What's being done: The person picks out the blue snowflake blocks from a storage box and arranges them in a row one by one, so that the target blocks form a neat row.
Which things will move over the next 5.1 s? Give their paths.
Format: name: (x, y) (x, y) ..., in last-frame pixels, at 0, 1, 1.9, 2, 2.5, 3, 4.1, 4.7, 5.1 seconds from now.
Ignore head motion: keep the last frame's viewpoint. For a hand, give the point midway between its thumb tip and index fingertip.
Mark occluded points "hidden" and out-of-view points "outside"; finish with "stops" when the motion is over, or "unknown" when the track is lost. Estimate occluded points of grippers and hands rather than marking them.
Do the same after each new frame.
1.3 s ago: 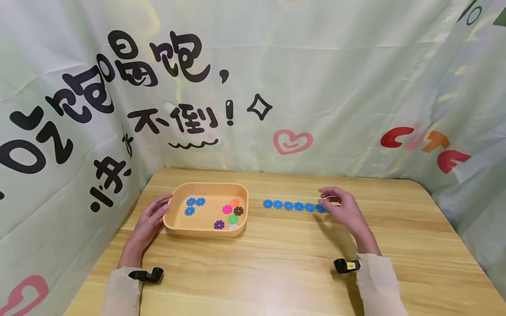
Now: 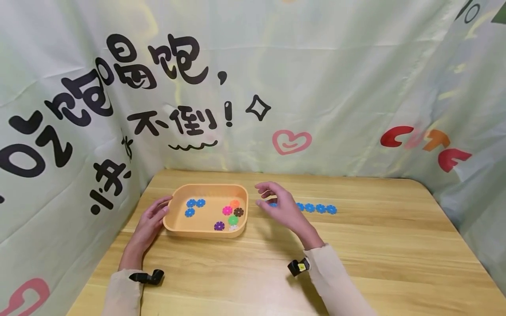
blue snowflake block: (200, 203) (200, 203) (201, 203) (200, 205) (200, 210) (205, 207) (215, 201) (233, 201) (243, 203)
right hand: (259, 195) (217, 195) (202, 204) (203, 205) (202, 211) (208, 206) (216, 202) (234, 203) (244, 205)

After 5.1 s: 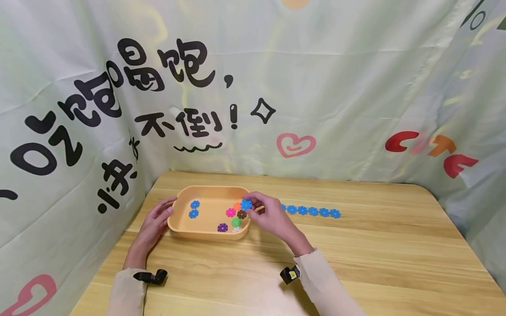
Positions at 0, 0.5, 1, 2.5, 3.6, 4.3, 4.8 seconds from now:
blue snowflake block: (247, 205) (266, 205) (293, 205) (347, 208) (346, 215) hidden hidden
right hand: (248, 207) (268, 206) (295, 206) (351, 208) (352, 217) (344, 203) (322, 202)

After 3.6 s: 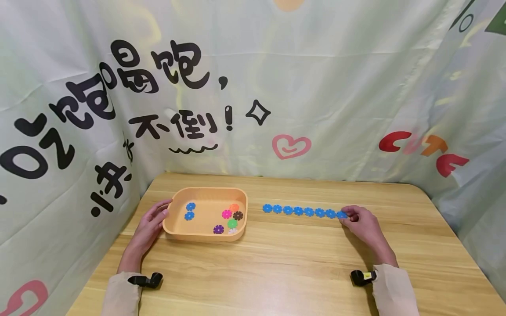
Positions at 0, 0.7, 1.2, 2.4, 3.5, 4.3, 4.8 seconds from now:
right hand: (347, 217) (339, 203) (317, 202) (238, 203) (196, 208) (192, 217) (191, 220)

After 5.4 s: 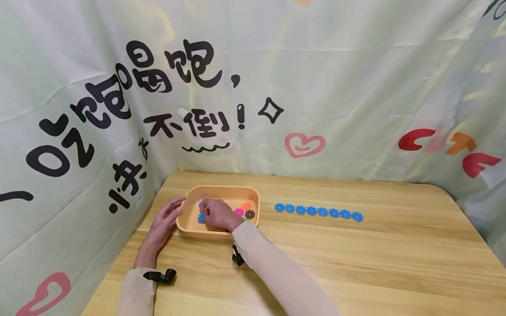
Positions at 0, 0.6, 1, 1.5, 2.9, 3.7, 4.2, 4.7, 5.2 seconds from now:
blue snowflake block: (202, 218) (209, 208) (218, 207) (236, 204) (309, 205) (358, 201) (372, 210) (372, 218) (371, 219)
right hand: (206, 216) (213, 207) (220, 206) (237, 204) (311, 206) (363, 201) (376, 210) (376, 220) (375, 221)

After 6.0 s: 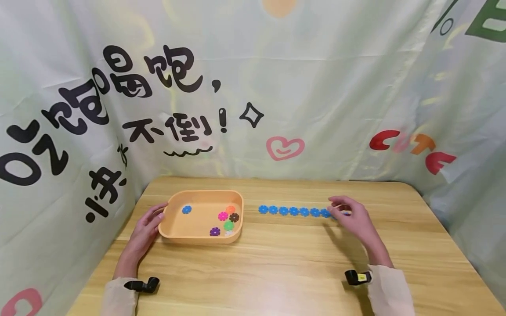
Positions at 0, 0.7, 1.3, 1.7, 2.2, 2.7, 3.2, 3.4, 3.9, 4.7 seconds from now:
right hand: (335, 204) (283, 205) (233, 202) (210, 201) (194, 206) (191, 213) (185, 217) (186, 219) (189, 216) (192, 207)

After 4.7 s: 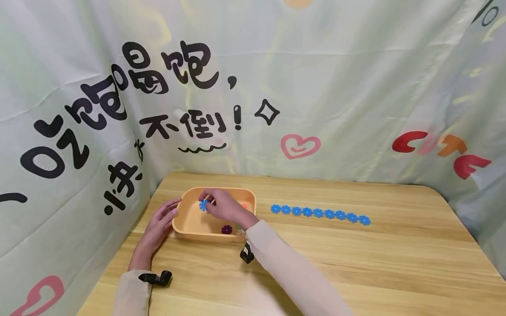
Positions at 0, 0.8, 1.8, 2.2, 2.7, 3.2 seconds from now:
blue snowflake block: (204, 205) (222, 205) (278, 210) (310, 211) (350, 206) (371, 212)
right hand: (205, 204) (222, 206) (282, 213) (315, 210) (355, 206) (377, 211)

